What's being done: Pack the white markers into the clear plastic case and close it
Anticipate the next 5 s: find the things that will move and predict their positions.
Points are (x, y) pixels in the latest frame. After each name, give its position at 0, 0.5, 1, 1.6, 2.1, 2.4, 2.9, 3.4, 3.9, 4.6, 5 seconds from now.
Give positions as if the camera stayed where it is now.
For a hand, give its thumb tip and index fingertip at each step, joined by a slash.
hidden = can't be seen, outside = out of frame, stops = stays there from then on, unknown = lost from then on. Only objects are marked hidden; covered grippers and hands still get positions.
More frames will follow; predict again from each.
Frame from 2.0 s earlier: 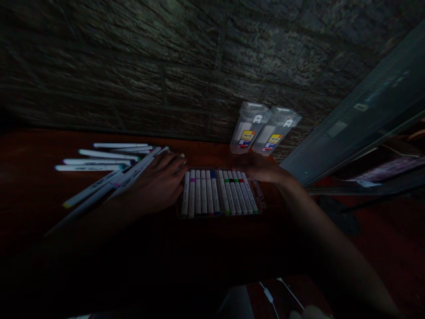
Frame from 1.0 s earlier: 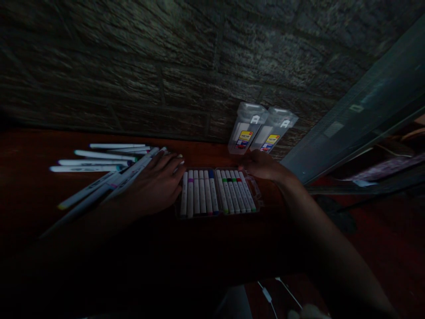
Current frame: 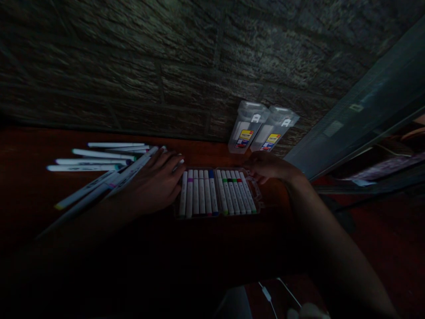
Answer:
clear plastic marker case: (218, 192) (219, 191) (227, 188) (225, 179) (206, 178) (201, 177) (200, 177) (201, 172) (200, 176) (198, 168) (213, 155)
left hand: (178, 182)/(186, 168) (178, 180)/(186, 166) (183, 181)/(184, 170) (183, 169)/(187, 160) (191, 170)/(188, 157) (190, 169)/(184, 152) (188, 159)/(191, 153) (188, 162)/(185, 148) (182, 158)/(180, 154) (175, 158)/(173, 152) (192, 168)/(179, 143)
right hand: (241, 168)/(244, 173) (242, 167)/(245, 173) (242, 162)/(248, 168) (253, 138)/(244, 152) (223, 186)/(207, 163) (206, 208)/(195, 168) (212, 177)/(213, 164) (216, 163)/(220, 150) (219, 163)/(222, 156) (214, 169)/(218, 151) (217, 165)/(227, 159)

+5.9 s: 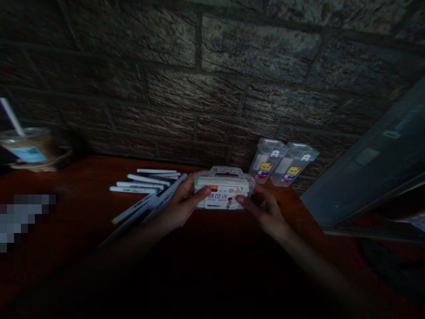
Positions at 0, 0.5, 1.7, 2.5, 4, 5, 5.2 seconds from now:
clear plastic marker case: (223, 191) (230, 187) (236, 189) (229, 184) stops
left hand: (212, 188)/(214, 177) (213, 193)/(214, 178) (212, 196)/(213, 180) (206, 180)/(212, 179) (208, 192)/(211, 172) (206, 179)/(208, 171) (206, 180)/(208, 172)
right hand: (237, 196)/(236, 189) (242, 195)/(245, 186) (246, 197)/(248, 183) (250, 185)/(241, 182) (251, 198)/(250, 161) (248, 194)/(245, 178) (250, 195)/(245, 179)

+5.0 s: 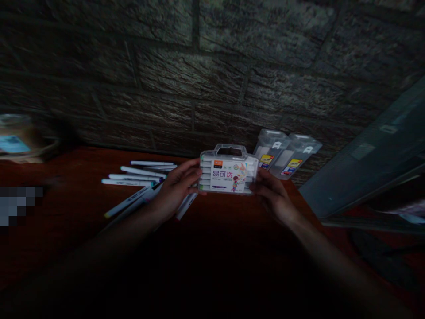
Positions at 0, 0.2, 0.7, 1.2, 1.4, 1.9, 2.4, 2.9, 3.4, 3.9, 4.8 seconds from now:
clear plastic marker case: (228, 173) (228, 173) (225, 173) (231, 174) (236, 180) (228, 182) (227, 182) (219, 178) (219, 176) (221, 178) (223, 176)
left hand: (204, 170)/(206, 163) (204, 172)/(206, 164) (203, 170)/(205, 164) (210, 182)/(209, 166) (213, 190)/(212, 173) (207, 186)/(207, 171) (214, 184)/(217, 162) (203, 173)/(208, 168) (200, 171)/(207, 171) (200, 167)/(206, 169) (202, 170)/(203, 169)
right hand: (248, 187)/(246, 170) (251, 188)/(245, 172) (247, 191)/(246, 164) (244, 188)/(245, 174) (244, 192)/(246, 182) (244, 191)/(242, 176) (243, 184)/(241, 178) (240, 190)/(241, 169) (244, 190)/(246, 160) (252, 179)/(243, 164) (251, 179)/(245, 166)

